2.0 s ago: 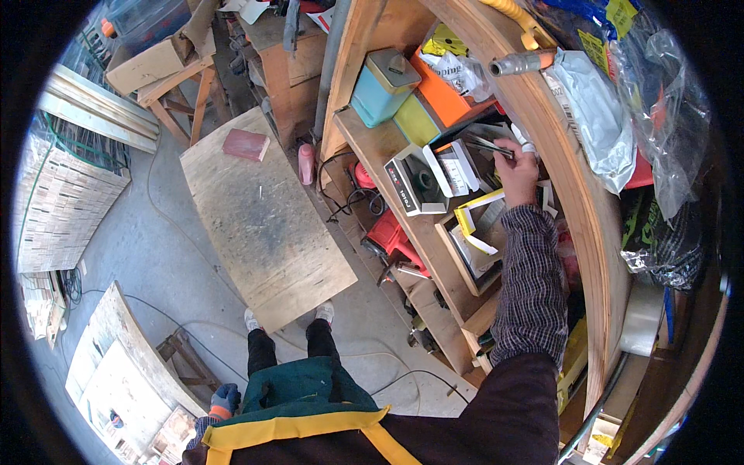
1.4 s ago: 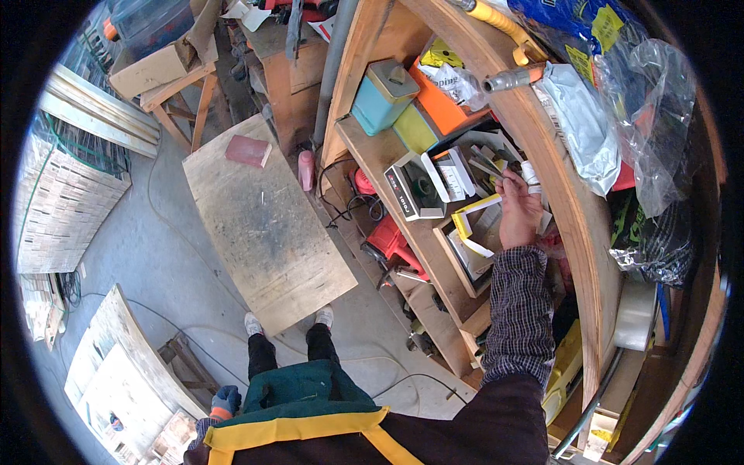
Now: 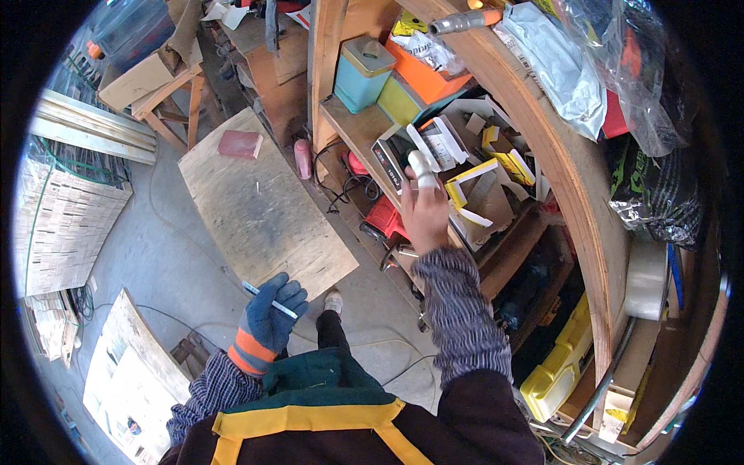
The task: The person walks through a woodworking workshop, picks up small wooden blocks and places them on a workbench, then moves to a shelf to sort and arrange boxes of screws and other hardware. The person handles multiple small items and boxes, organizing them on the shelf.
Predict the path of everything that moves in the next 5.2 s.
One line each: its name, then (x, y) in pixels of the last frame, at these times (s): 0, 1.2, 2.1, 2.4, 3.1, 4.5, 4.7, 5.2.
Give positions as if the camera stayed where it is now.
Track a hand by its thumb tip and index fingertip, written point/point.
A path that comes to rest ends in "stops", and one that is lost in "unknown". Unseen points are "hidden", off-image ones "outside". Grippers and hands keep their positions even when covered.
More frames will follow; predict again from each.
long metal staple strips: (270, 300) (285, 317) (294, 318) (290, 319) (289, 315) (286, 252) (298, 258) (298, 277)
short metal staple piece: hidden hidden hidden hidden hidden (315, 257) (315, 263) (326, 278)
left hand: (276, 282)/(282, 285) (289, 304)/(300, 302) (299, 305)/(309, 304) (294, 306)/(306, 305) (298, 299)/(305, 300) (281, 241)/(310, 211) (267, 232)/(306, 208) (317, 282)/(308, 233)
right hand: (401, 186)/(413, 182) (544, 180)/(559, 170) (544, 177)/(553, 169) (553, 175)/(563, 172) (561, 168)/(566, 169) (317, 268)/(327, 243) (317, 275)/(330, 249) (321, 284)/(335, 245)

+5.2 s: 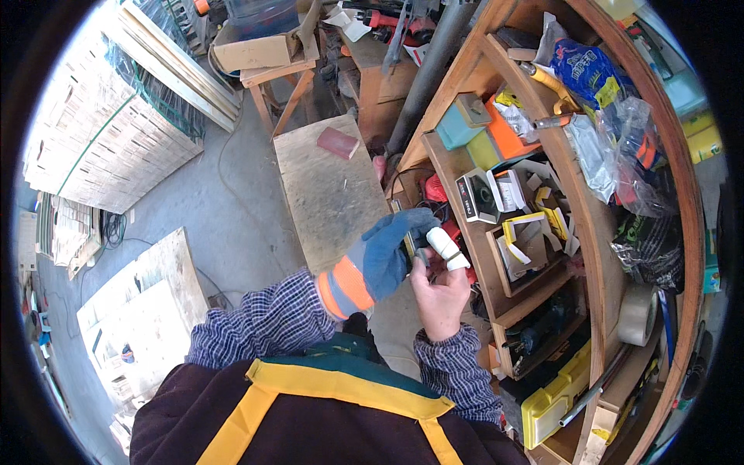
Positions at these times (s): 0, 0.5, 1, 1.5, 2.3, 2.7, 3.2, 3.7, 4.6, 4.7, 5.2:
long metal staple strips: (409, 246) (409, 251) (407, 241) (398, 232) (401, 225) (398, 227) (401, 225) (392, 248) (367, 281) (369, 283) (375, 289)
short metal staple piece: (422, 256) (426, 262) (429, 253) (446, 245) (438, 241) (436, 243) (435, 241) hidden hidden hidden hidden
left hand: (418, 255)/(430, 218) (410, 242)/(422, 219) (410, 233)/(424, 221) (398, 222)/(411, 205) (406, 214)/(415, 201) (406, 217)/(416, 205) (406, 218)/(419, 209) (392, 235)/(398, 233) (366, 269)/(373, 272) (368, 273)/(375, 275) (375, 278)/(381, 282)
right hand: (416, 260)/(435, 234) (419, 264)/(438, 239) (429, 261)/(441, 246) (448, 257)/(460, 238) (444, 253)/(453, 237) (440, 254)/(450, 235) (437, 255)/(450, 234) (550, 245)/(557, 242) (549, 233)/(558, 226) (551, 231)/(561, 224) (544, 224)/(560, 205)

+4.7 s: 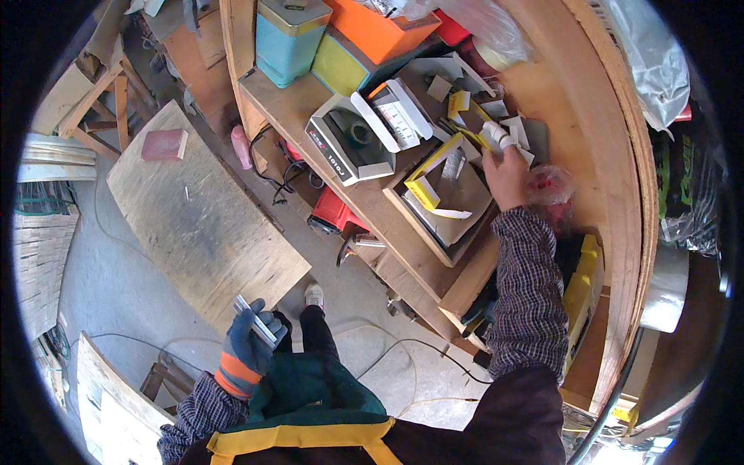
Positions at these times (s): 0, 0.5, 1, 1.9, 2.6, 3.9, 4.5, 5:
long metal staple strips: (256, 321) (266, 325) (270, 322) (259, 323) (371, 138) hidden hidden hidden
yellow cardboard nail box: (470, 117) (471, 121) (469, 116) (473, 139) (408, 288) (200, 297) (226, 320) (391, 298)
left hand: (248, 310)/(260, 304) (258, 313)/(271, 309) (262, 314)/(274, 307) (250, 312)/(265, 308) (375, 158)/(391, 135) (141, 299)/(175, 263) (171, 311)/(214, 274) (352, 300)/(369, 278)
right hand: (484, 150)/(495, 137) (470, 143)/(487, 111) (470, 142)/(486, 104) (477, 165)/(488, 108) (413, 313)/(432, 249) (225, 426)/(183, 395) (238, 366)/(251, 295) (407, 331)/(426, 279)

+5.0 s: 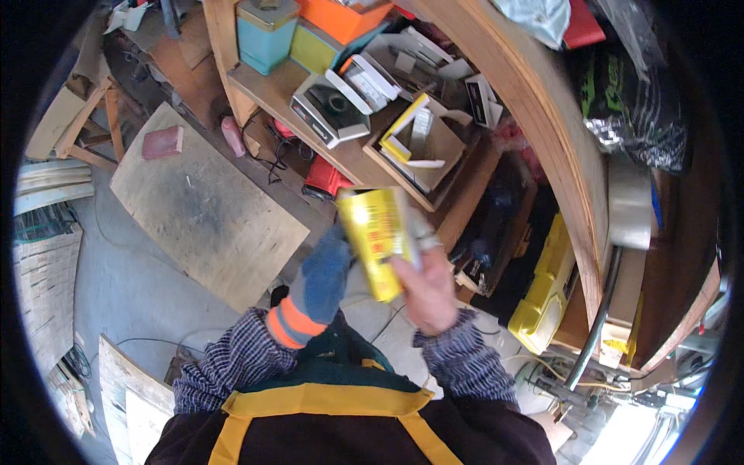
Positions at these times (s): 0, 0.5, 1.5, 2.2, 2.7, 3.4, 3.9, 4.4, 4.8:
yellow cardboard nail box: (378, 238) (387, 224) (328, 73) (318, 56) outside (277, 11) stops
left hand: (344, 244)/(358, 225) (304, 258)/(317, 252) (283, 14)/(282, 3) (270, 59)/(272, 41) (284, 49)/(266, 31) (275, 67)/(248, 48) (278, 260)/(274, 247) (278, 268)/(277, 258) (275, 272)/(276, 264)
right hand: (394, 264)/(407, 219) (406, 240)/(422, 207) (368, 103)/(374, 90) (356, 80)/(367, 61) (311, 5)/(321, 5) (411, 78)/(410, 64) (486, 113)/(502, 108) (497, 82)/(512, 75) (480, 110)/(510, 100)

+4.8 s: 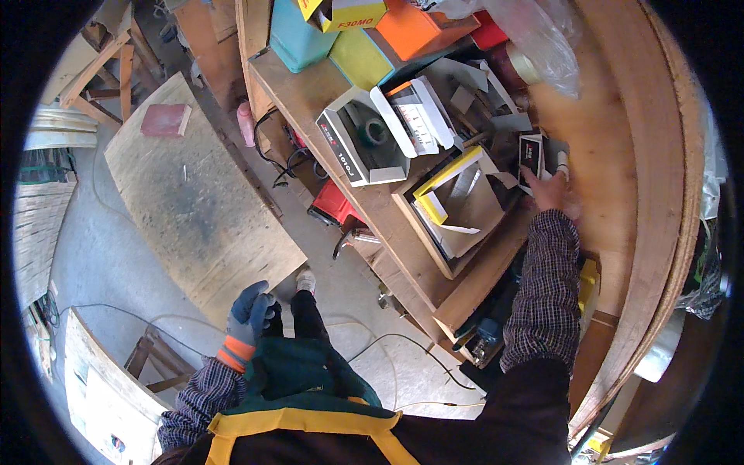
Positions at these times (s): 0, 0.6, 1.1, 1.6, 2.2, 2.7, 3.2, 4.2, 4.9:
black and white staple box: (538, 159) (537, 157) (544, 152) (560, 156) (307, 224) (155, 319) (138, 463) outside outside
left hand: (262, 299)/(264, 288) (274, 301)/(276, 291) (272, 300)/(274, 289) (280, 292)/(285, 274) (227, 228)/(295, 187) (143, 310)/(159, 265) (140, 447)/(126, 434) outside outside
right hand: (523, 169)/(555, 164) (518, 173)/(553, 157) (528, 173)/(549, 167) (549, 191)/(572, 177) (323, 284)/(329, 248) (221, 448)/(182, 454) outside unknown

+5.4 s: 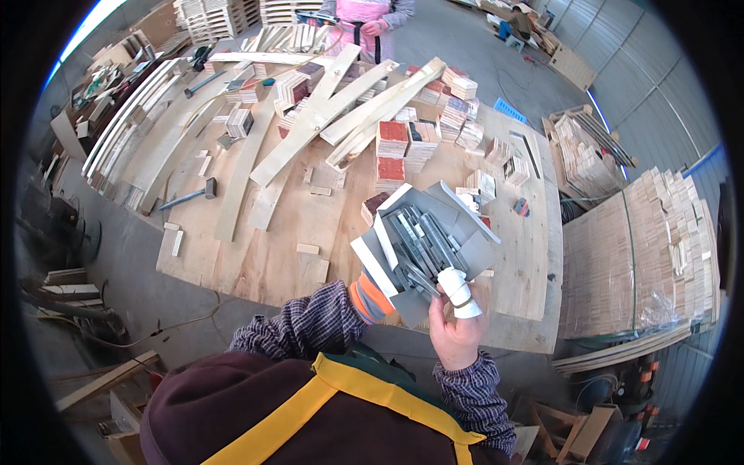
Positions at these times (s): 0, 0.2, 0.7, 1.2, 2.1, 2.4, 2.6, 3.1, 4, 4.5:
black and white staple box: (423, 246) (413, 253) (429, 280) (503, 320) (484, 454) (474, 464) (475, 459) outside outside outside
left hand: (419, 287)/(429, 241) (422, 299)/(425, 247) (435, 309)/(441, 273) (500, 336)/(512, 332) (492, 446)/(490, 458) (486, 458)/outside (488, 452)/outside (493, 462)/outside outside outside
right hand: (438, 299)/(444, 285) (433, 304)/(439, 288) (459, 326)/(465, 315) (523, 376)/(545, 369) outside outside outside outside outside outside

